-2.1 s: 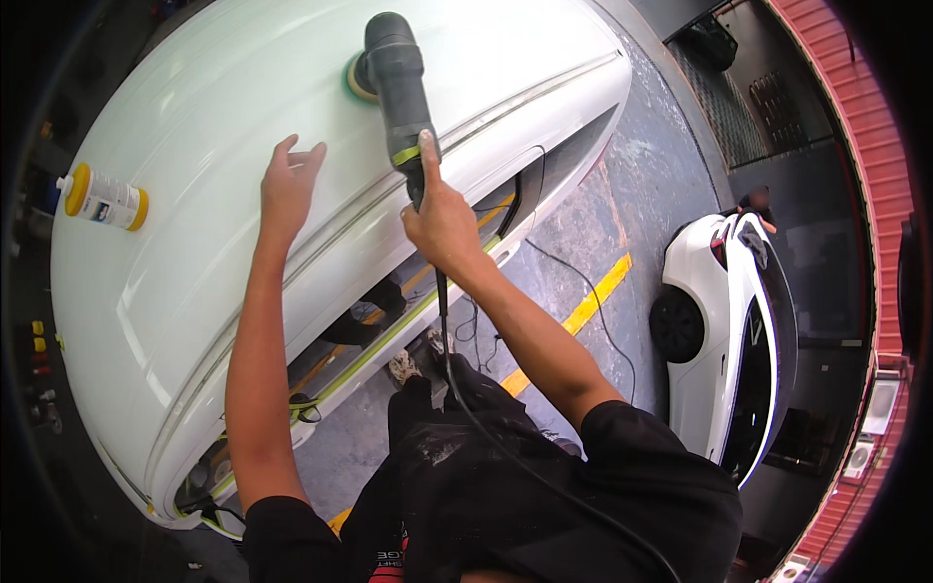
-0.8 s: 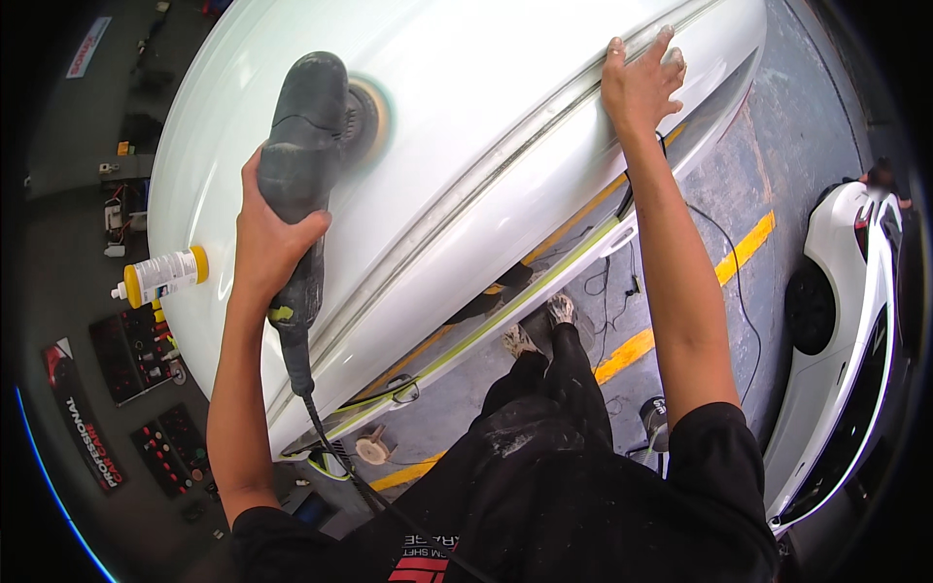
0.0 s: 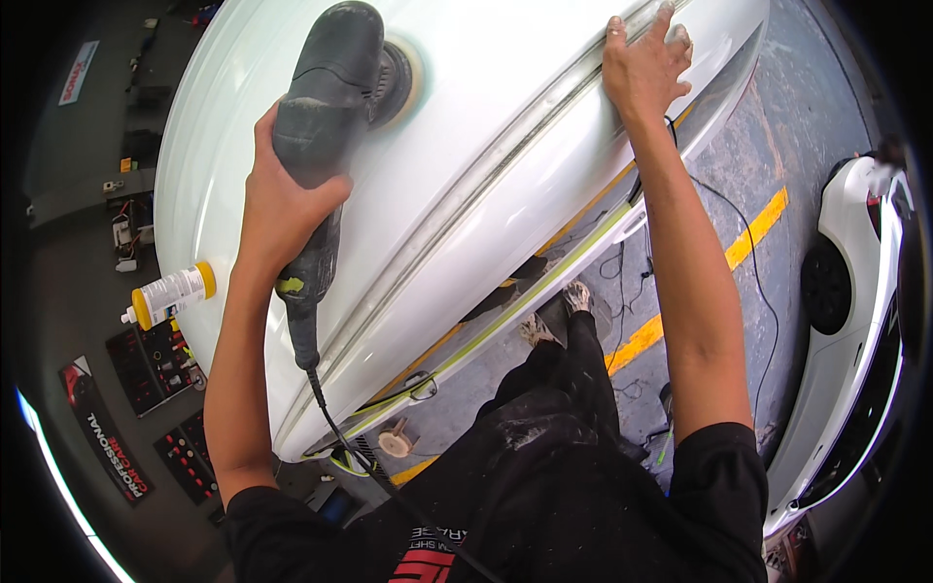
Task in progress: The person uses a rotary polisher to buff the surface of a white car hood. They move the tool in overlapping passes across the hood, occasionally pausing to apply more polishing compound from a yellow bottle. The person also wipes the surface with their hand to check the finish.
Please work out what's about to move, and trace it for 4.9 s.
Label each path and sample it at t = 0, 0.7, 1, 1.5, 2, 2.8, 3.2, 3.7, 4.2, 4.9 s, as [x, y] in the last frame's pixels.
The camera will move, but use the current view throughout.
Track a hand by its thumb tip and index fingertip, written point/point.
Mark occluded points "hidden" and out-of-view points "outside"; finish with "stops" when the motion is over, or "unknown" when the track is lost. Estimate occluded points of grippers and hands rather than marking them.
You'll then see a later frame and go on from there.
black rotary polisher with green pad: [321, 134] [285, 194] [323, 125] [324, 131] [368, 71] [394, 37] [387, 43] [419, 3] outside outside
left hand: [340, 176]/[286, 104] [310, 230]/[261, 171] [339, 165]/[286, 102] [347, 162]/[292, 91] [391, 101]/[332, 36] [418, 71]/[359, 5] [410, 87]/[353, 23] [444, 43]/outside [468, 16]/outside [455, 16]/outside
right hand: [618, 27]/[674, 12] [615, 28]/[672, 12] [615, 26]/[670, 10] [614, 26]/[672, 10] [606, 25]/[659, 9] stops

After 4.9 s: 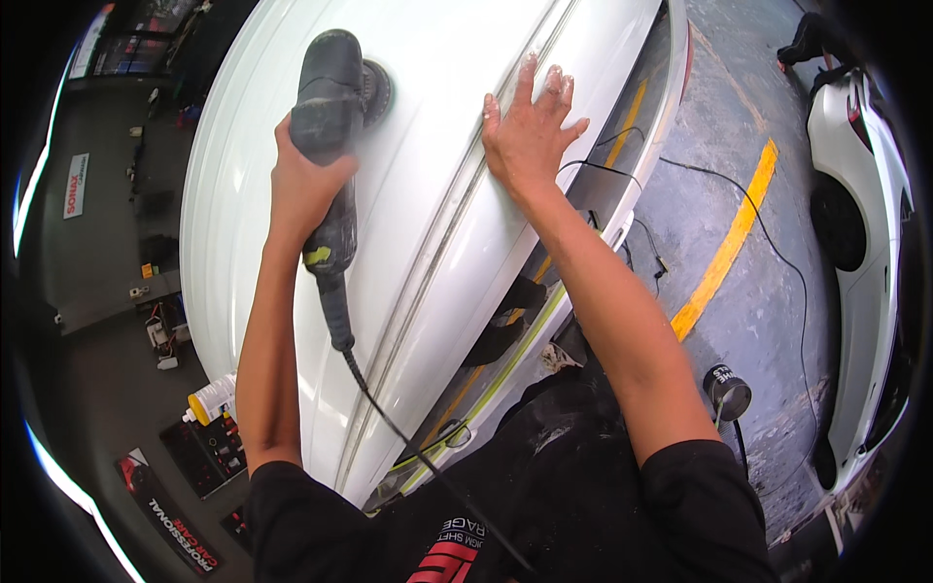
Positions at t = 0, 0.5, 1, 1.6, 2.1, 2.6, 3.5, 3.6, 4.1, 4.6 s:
black rotary polisher with green pad: [327, 134] [313, 176] [341, 134] [308, 202] [353, 86] [353, 94] [384, 201] [360, 285] [424, 257] [519, 92]
left hand: [353, 164]/[302, 118] [341, 207]/[290, 157] [362, 168]/[309, 118] [333, 237]/[283, 184] [376, 120]/[328, 68] [375, 128]/[325, 78] [414, 233]/[356, 178] [394, 313]/[332, 269] [462, 262]/[413, 251] [593, 113]/[545, 103]

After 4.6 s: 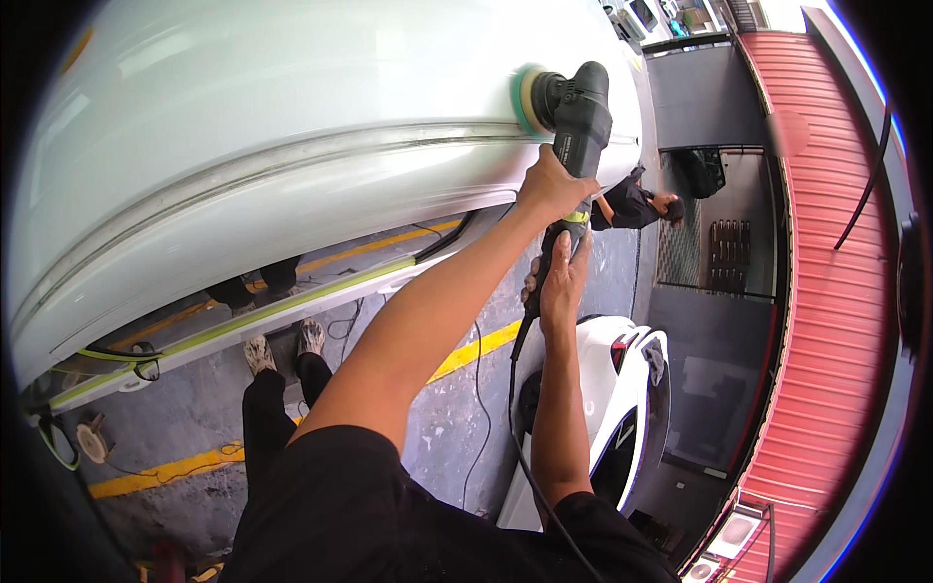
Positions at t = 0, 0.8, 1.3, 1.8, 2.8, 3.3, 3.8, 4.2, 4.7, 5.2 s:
black rotary polisher with green pad: [579, 143] [603, 159] [630, 150] [585, 150] [638, 154] [634, 148] [617, 123] [553, 120] [630, 137] [611, 79]
left hand: [594, 188]/[554, 158] [139, 236]/[122, 204] [142, 269]/[134, 250] [156, 239]/[150, 232] [226, 251]/[214, 254] [215, 256]/[202, 255] [217, 195]/[207, 195] [216, 197]/[208, 198] [200, 212]/[195, 210] [204, 214]/[198, 210]
right hand: [563, 231]/[570, 224] [597, 229]/[595, 230] [630, 197]/[623, 206] [584, 237]/[598, 227] [643, 184]/[637, 192] [635, 181]/[629, 191] [616, 182]/[624, 189] [558, 220]/[581, 210] [628, 184]/[636, 190] [612, 131]/[617, 137]

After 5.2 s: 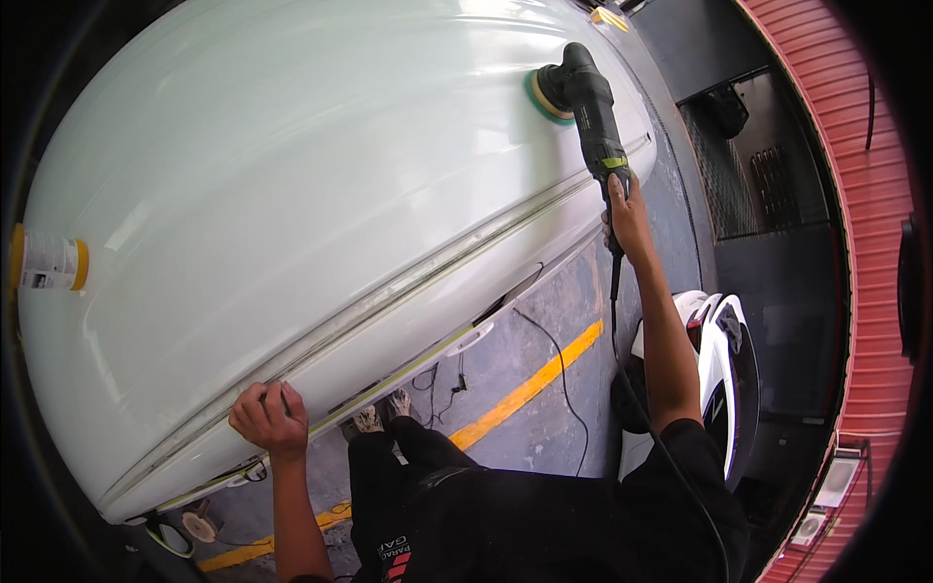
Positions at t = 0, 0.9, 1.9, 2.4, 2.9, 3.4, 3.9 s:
black rotary polisher with green pad: [593, 114] [233, 297] [296, 249] [242, 283] [479, 151] [361, 77] [123, 176]
left hand: [280, 384]/[274, 383] [280, 372]/[271, 372] [185, 415]/[182, 415] [181, 415]/[176, 413] [184, 415]/[178, 413] [188, 423]/[186, 424] [99, 344]/[81, 353]
right hand: [610, 176]/[620, 171] [337, 371]/[376, 332] [377, 328]/[428, 315] [332, 345]/[388, 318] [532, 213]/[549, 249] [402, 124]/[431, 165] [165, 218]/[216, 190]

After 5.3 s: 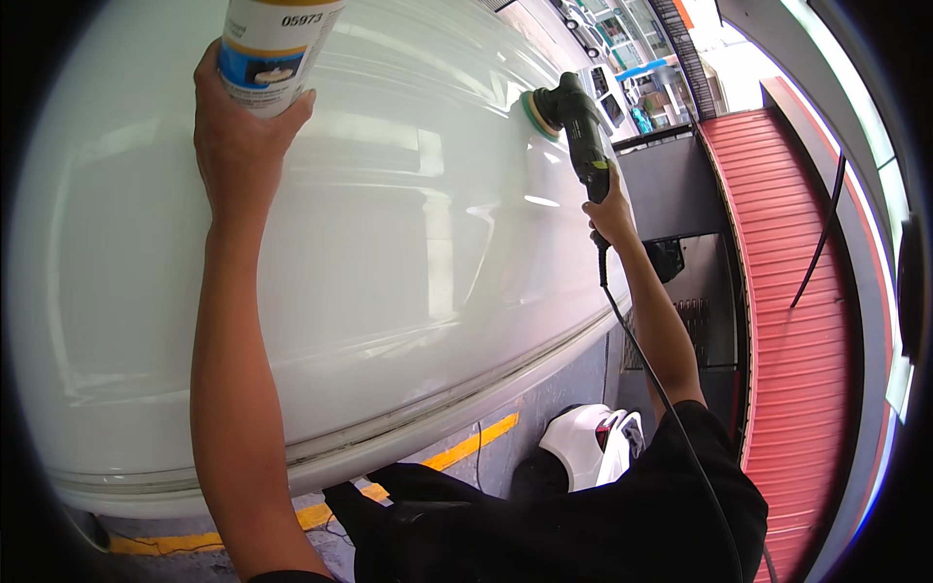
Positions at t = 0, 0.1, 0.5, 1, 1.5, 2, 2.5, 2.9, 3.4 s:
black rotary polisher with green pad: [580, 131] [587, 136] [580, 115] [592, 137] [605, 186] [520, 172] [586, 174] [595, 195] [551, 187]
yellow compound bottle with white label: [273, 41] [273, 40] [300, 23] [274, 47] [274, 49] [268, 42] [272, 42] [273, 58] [282, 44]
left hand: [305, 93]/[227, 47] [304, 100]/[226, 51] [329, 86]/[245, 31] [317, 96]/[231, 52] [317, 94]/[229, 52] [303, 94]/[221, 66] [314, 91]/[232, 49] [302, 105]/[228, 56] [320, 86]/[239, 37]
right hand: [590, 208]/[614, 161] [589, 206]/[615, 165] [582, 198]/[610, 150] [602, 218]/[623, 173] [596, 264]/[630, 230] [557, 281]/[580, 233] [605, 254]/[622, 229] [589, 258]/[618, 236] [554, 298]/[590, 254]

